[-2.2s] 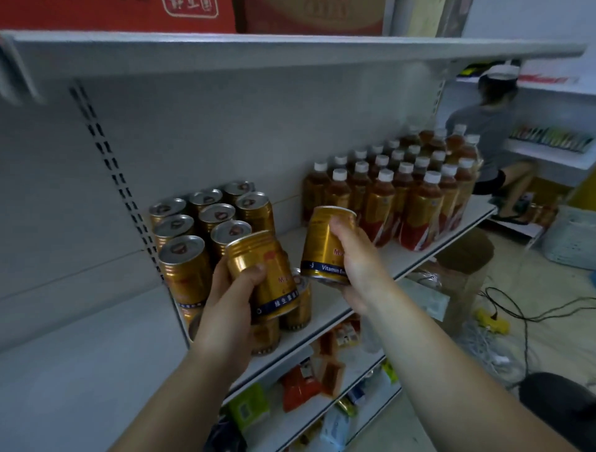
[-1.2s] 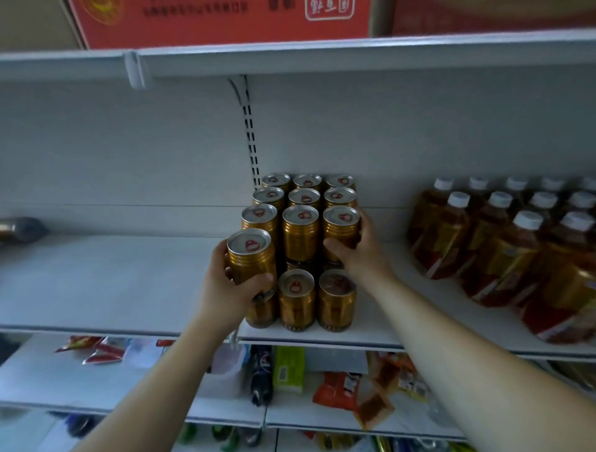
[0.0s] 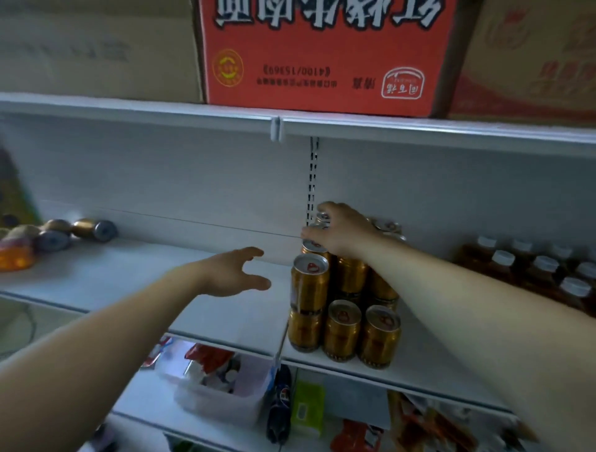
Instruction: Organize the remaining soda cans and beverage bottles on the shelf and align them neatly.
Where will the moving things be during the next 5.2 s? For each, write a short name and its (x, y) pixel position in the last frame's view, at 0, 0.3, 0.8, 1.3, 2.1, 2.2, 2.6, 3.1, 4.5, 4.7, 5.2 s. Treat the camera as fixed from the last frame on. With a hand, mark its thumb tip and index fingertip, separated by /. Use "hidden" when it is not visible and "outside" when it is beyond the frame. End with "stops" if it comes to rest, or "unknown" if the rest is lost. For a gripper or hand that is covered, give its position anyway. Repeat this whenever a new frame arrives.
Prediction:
amber bottle with red and gold label: hidden outside outside outside outside outside outside (53, 216) (433, 340) (463, 329) (488, 341)
amber bottle with red and gold label: (16, 250) (16, 250) (16, 250) (13, 243) (25, 258) (22, 254) (71, 253) (94, 240) (562, 430) (575, 399) (579, 368)
left hand: (273, 279)/(264, 246) (157, 276)/(161, 244) (31, 266)/(35, 246) outside outside outside outside (11, 223)/(93, 230) (432, 338)/(440, 350) (472, 327)/(468, 336) (504, 375)/(472, 330)
right hand: (299, 227)/(316, 202) (176, 223)/(202, 200) (57, 220)/(88, 206) outside/(23, 216) (0, 245)/(15, 229) outside/(15, 234) (30, 250)/(69, 242) (47, 220)/(93, 224) (532, 410)/(583, 406) (555, 380)/outside (546, 363)/outside

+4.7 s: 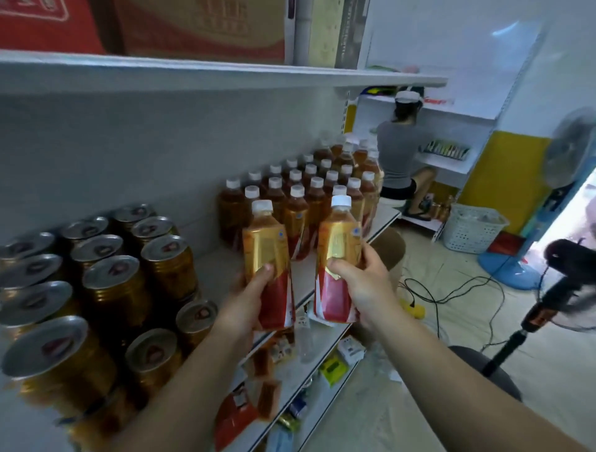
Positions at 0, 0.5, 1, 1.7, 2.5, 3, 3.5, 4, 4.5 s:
amber bottle with red and gold label: (267, 268) (280, 262) (282, 263) (270, 240) (271, 231) stops
amber bottle with red and gold label: (337, 263) (322, 238) (321, 235) stops
left hand: (273, 263)/(270, 270) (299, 276)/(266, 261) (306, 279)/(267, 264) (295, 261)/(260, 242) (286, 252)/(245, 230) outside unknown
right hand: (329, 262)/(342, 238) (310, 249)/(331, 225) (326, 250)/(337, 211) (330, 233)/(303, 186) (311, 216)/(291, 178) outside unknown

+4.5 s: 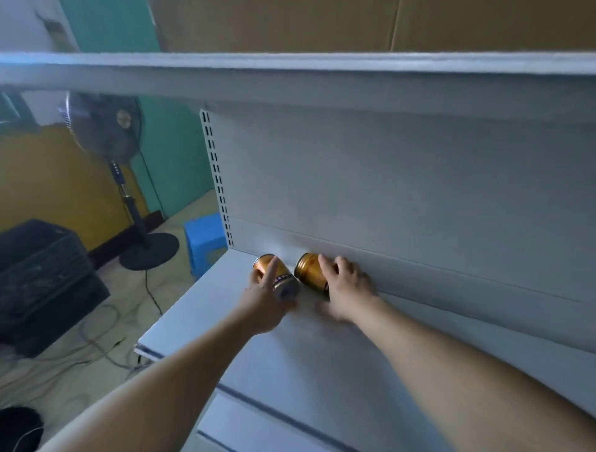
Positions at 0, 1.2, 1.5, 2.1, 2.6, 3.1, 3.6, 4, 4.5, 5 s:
gold drink can: (276, 277) outside outside hidden hidden hidden outside outside outside outside
gold drink can: (317, 272) outside hidden hidden hidden hidden hidden hidden hidden hidden
left hand: (296, 297)/(278, 258) outside unknown
right hand: (318, 302)/(322, 253) outside unknown

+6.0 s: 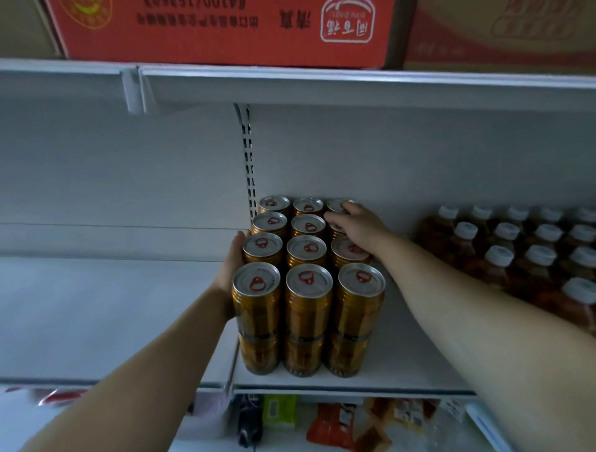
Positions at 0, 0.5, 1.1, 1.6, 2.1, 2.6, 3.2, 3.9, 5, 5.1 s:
left hand: (242, 232)/(280, 242) (228, 294)/(265, 290) (231, 279)/(261, 279) (261, 293)/(241, 245) (452, 254)/(434, 208) (520, 304)/(475, 251) (446, 226)/(480, 237) (463, 256)/(482, 264) (565, 360)/(548, 304) (575, 362)/(534, 304)
right hand: (323, 211)/(330, 213) (343, 255)/(342, 236) (363, 248)/(346, 249) (328, 289)/(332, 251) (483, 239)/(476, 229) (555, 253)/(537, 230) (533, 236)/(526, 205) (558, 264)/(530, 220) outside outside

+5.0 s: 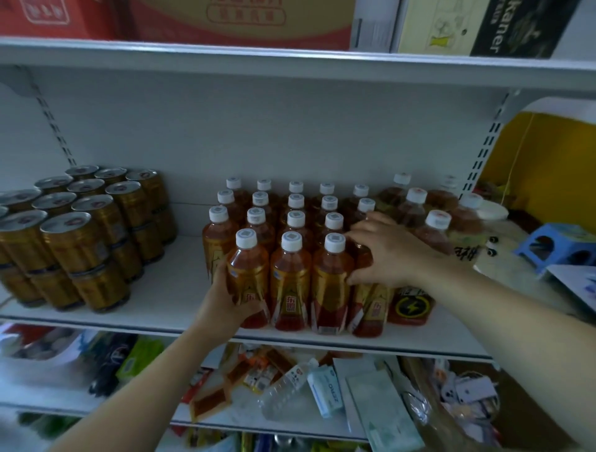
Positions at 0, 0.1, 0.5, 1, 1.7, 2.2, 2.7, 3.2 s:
left hand: (261, 306)/(241, 255) (264, 308)/(238, 256) (266, 296)/(232, 242) (336, 265)/(320, 208) unknown
right hand: (341, 279)/(337, 228) (346, 284)/(338, 228) (346, 282)/(341, 227) (373, 225)/(399, 197) (432, 217)/(438, 197) unknown

